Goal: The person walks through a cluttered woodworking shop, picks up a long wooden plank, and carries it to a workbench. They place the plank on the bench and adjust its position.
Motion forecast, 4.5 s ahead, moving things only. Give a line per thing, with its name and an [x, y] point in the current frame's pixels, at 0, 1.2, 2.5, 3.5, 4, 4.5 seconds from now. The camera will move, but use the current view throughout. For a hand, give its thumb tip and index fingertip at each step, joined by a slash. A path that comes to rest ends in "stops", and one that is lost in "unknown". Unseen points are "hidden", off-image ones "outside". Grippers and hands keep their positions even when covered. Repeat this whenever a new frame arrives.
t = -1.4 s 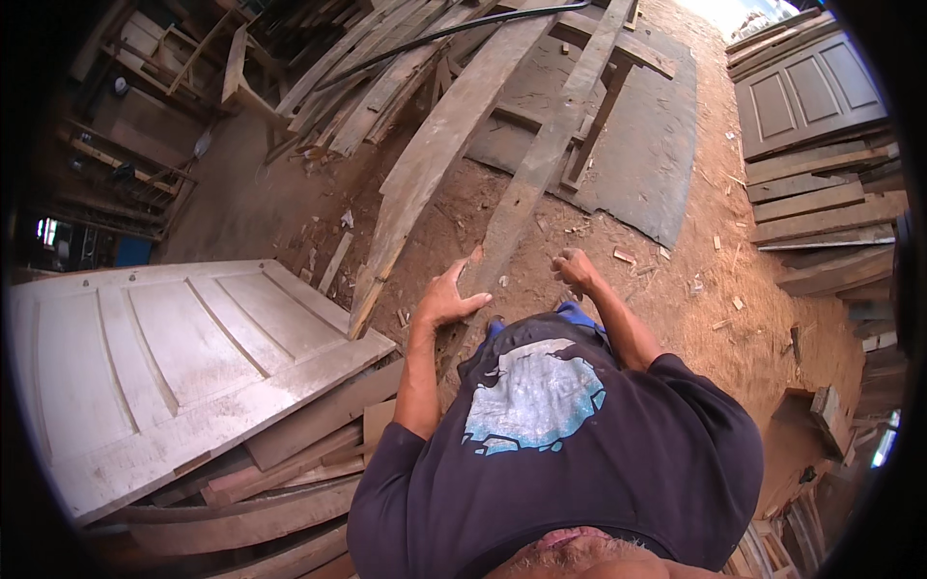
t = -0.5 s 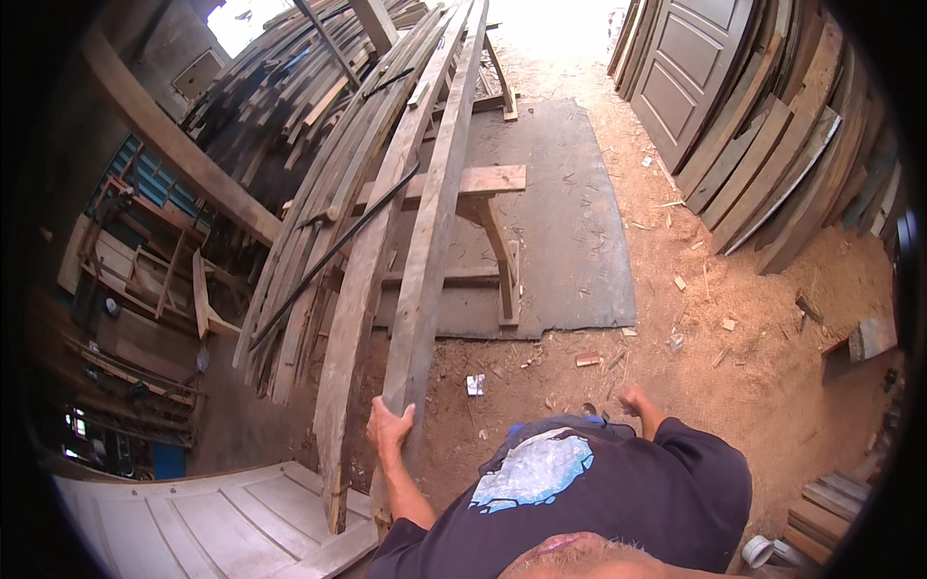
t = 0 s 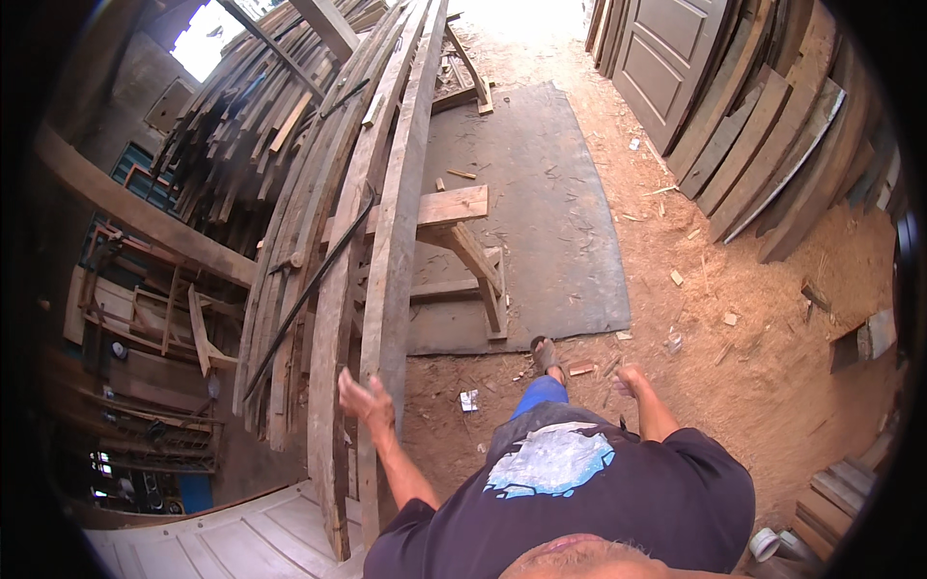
long grey wooden plank: [410, 138] [410, 138] [433, 80] [444, 76] [440, 73] [426, 72]
left hand: [377, 375]/[347, 367] [473, 157]/[449, 146] [428, 105]/[408, 105] [435, 100]/[417, 104] [439, 89]/[418, 94] [419, 100]/[402, 119]
right hand: [616, 369]/[614, 375] [644, 201]/[643, 205] [563, 137]/[563, 137] [453, 55]/[450, 72] [449, 48]/[438, 60] [433, 56]/[434, 69]

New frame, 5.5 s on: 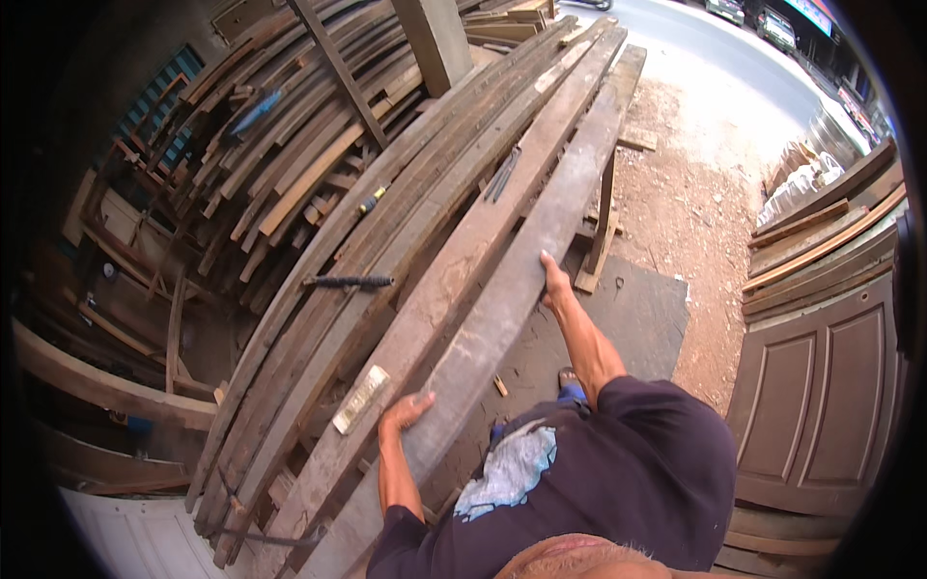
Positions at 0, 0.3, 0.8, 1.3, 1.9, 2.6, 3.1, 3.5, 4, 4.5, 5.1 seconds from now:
long grey wooden plank: [514, 289] [528, 313] [501, 348] [619, 147] stops
left hand: [434, 397]/[427, 401] [445, 423]/[435, 422] [484, 392]/[463, 373] [539, 421]/[531, 422] [505, 422]/[509, 422] [606, 269]/[592, 247] [631, 208]/[619, 181] [680, 152]/[671, 127] [645, 111]/[630, 89] [636, 114]/[622, 91] [658, 75]/[644, 59]
right hand: [546, 255]/[537, 260] [559, 276]/[550, 279] [583, 249]/[598, 234] [413, 338]/[383, 348] [589, 433]/[581, 443] [662, 256]/[658, 254] [708, 234]/[705, 232] [738, 262]/[738, 267] [733, 304]/[732, 308] [731, 158]/[730, 162] [671, 66]/[668, 65]

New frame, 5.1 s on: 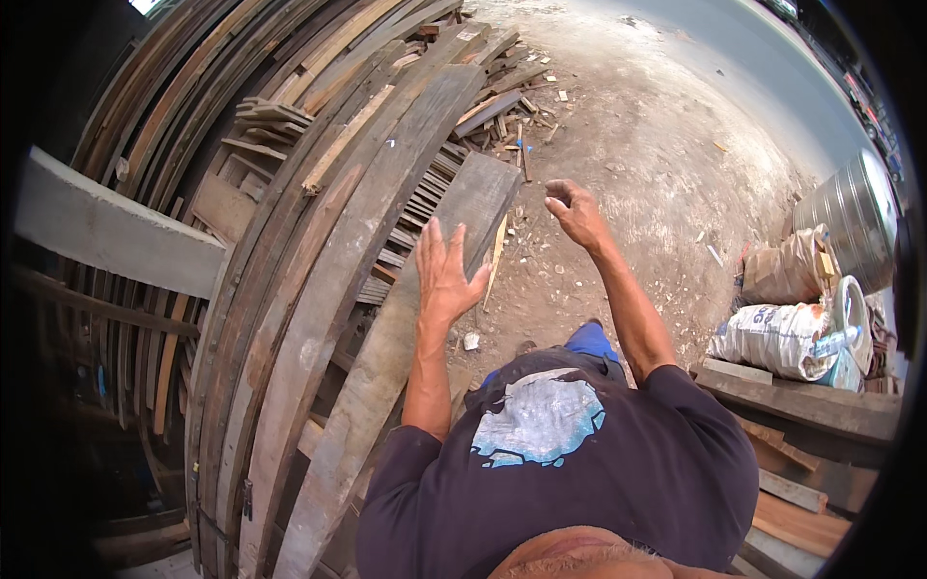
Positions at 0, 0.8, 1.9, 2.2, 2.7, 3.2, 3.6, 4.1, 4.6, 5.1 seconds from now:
left hand: [482, 269]/[454, 226] [485, 263]/[474, 227] [490, 232]/[444, 217] [479, 182]/[445, 182] [463, 130]/[456, 127] [447, 152]/[430, 151] [507, 189]/[509, 195] [565, 265]/[550, 287] [551, 300]/[537, 319] [537, 375]/[530, 392]
right hand: [548, 202]/[550, 187] [541, 203]/[538, 200] [483, 65]/[482, 71] [470, 66]/[464, 80] [466, 65]/[450, 65] [471, 83]/[450, 76] [467, 84]/[448, 78] [454, 160]/[421, 156] [444, 224]/[432, 214] [384, 323]/[361, 329]

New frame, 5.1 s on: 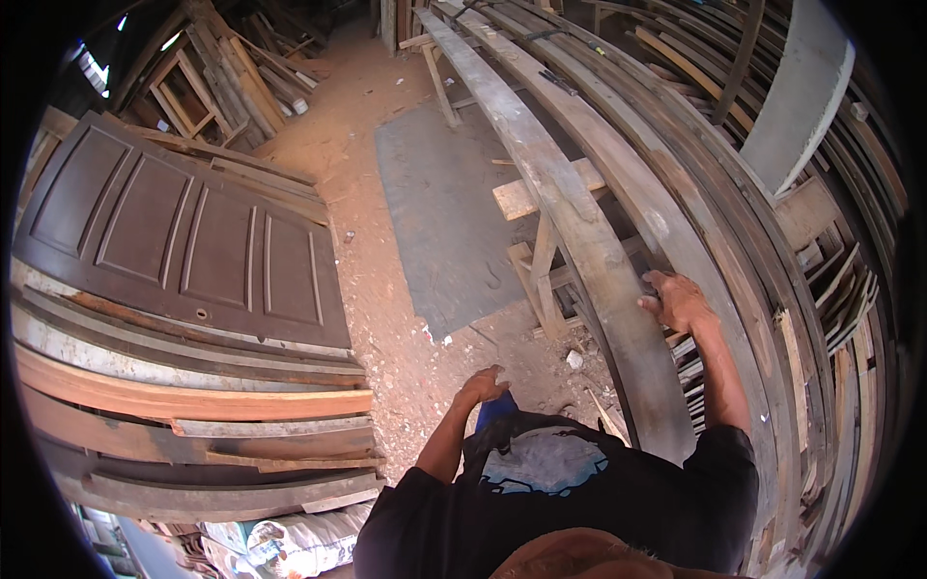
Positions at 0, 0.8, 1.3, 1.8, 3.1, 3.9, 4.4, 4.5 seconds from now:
black metal pincers: [558, 81] [558, 81] [558, 81] [571, 94] [573, 48] [564, 47] stops
whitish rectangular block: hidden [502, 39] [502, 39] [502, 39] [502, 39] [506, 9] [538, 29] [533, 26]
left hand: [510, 386]/[502, 370] [429, 310]/[424, 305] [396, 233]/[391, 236] [402, 189]/[400, 196] [462, 45]/[468, 35] [502, 7]/[508, 14] [528, 39]/[537, 31] [524, 37]/[533, 29]
right hand: [644, 303]/[652, 281] [494, 157]/[501, 148] [509, 106]/[528, 100] [574, 101]/[587, 96] [565, 55]/[579, 56] [493, 77]/[498, 80] stops

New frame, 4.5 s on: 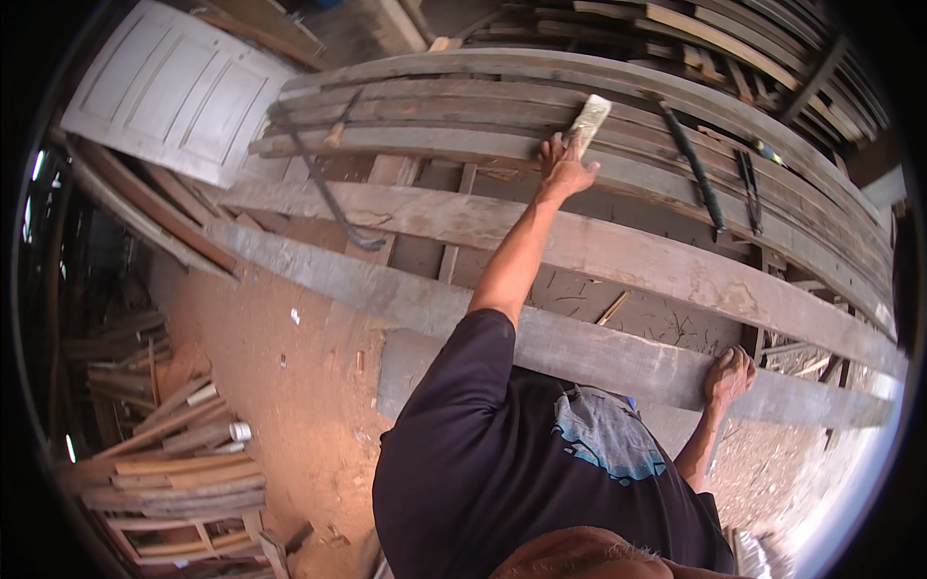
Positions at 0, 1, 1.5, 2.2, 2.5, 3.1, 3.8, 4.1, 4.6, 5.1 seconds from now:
long reddish-brown wooden plank: [666, 272] [666, 272] [666, 272] [666, 272] [666, 272] [673, 275] [694, 313] [698, 305] [685, 278] [653, 268]
dark steel crowbar: [320, 185] [317, 162] [355, 106] [374, 105] stops
left hand: [594, 170]/[573, 129] [364, 186]/[358, 196] [426, 117]/[402, 122] [435, 124]/[424, 121] [567, 224]/[571, 195] [589, 257]/[586, 240] [598, 306]/[582, 265] [598, 305]/[585, 263] [583, 304]/[585, 266] [504, 338]/[485, 307]
right hand: [730, 351]/[735, 347] [731, 352]/[737, 350] [729, 353]/[732, 351] [718, 349]/[724, 345] [701, 306]/[722, 292] [660, 261]/[673, 251] [654, 324]/[694, 293] [655, 324]/[692, 292] [654, 311]/[685, 281] [664, 311]/[694, 277]

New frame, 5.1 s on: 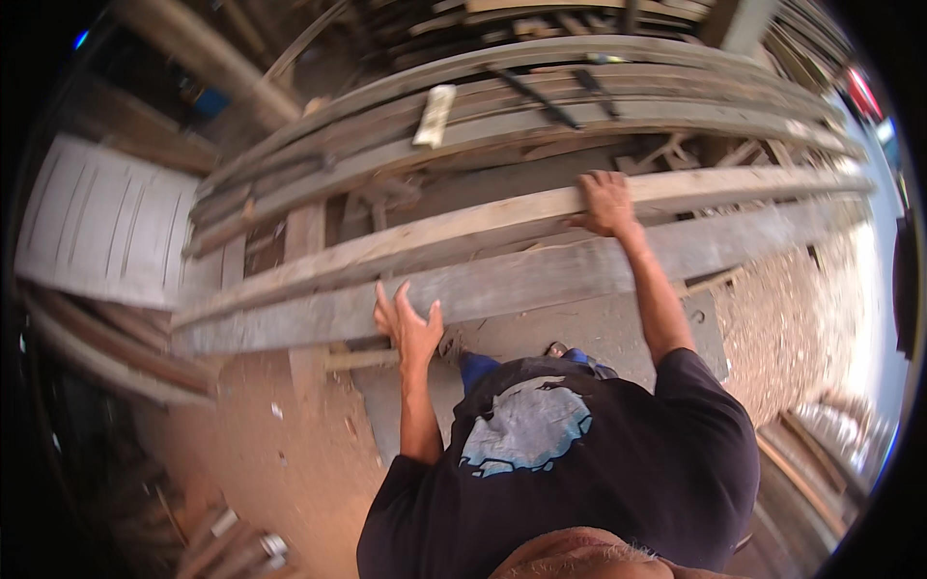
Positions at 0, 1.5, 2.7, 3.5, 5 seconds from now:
long reddish-brown wooden plank: [565, 210] [614, 218] [576, 251] [586, 243] [559, 202]
left hand: [434, 306]/[403, 283] [399, 266]/[391, 235] [435, 268]/[430, 227] [403, 268]/[395, 239] [406, 254]/[398, 214]
right hand: [570, 220]/[580, 178] [454, 273]/[473, 272] [496, 268]/[513, 264] [468, 278]/[478, 274] [457, 275]/[469, 270]

